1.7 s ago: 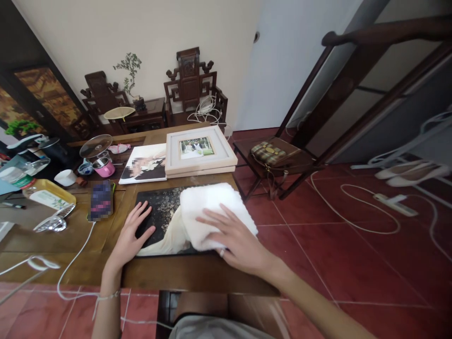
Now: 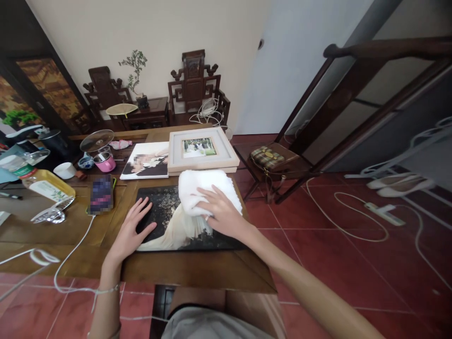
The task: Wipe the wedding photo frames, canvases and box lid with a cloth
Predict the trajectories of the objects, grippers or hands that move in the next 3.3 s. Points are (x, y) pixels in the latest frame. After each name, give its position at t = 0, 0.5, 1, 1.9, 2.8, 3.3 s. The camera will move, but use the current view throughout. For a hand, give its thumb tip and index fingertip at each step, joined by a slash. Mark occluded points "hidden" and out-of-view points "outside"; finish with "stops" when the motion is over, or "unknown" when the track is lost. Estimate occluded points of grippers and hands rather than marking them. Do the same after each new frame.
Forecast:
white folded cloth: (207, 193) (211, 216) (207, 190) (207, 186) (195, 188) (201, 240)
right hand: (209, 216)/(191, 211) (224, 245)/(202, 245) (211, 211)/(198, 210) (207, 203)/(198, 203) (195, 210)/(182, 205) (211, 277)/(192, 275)

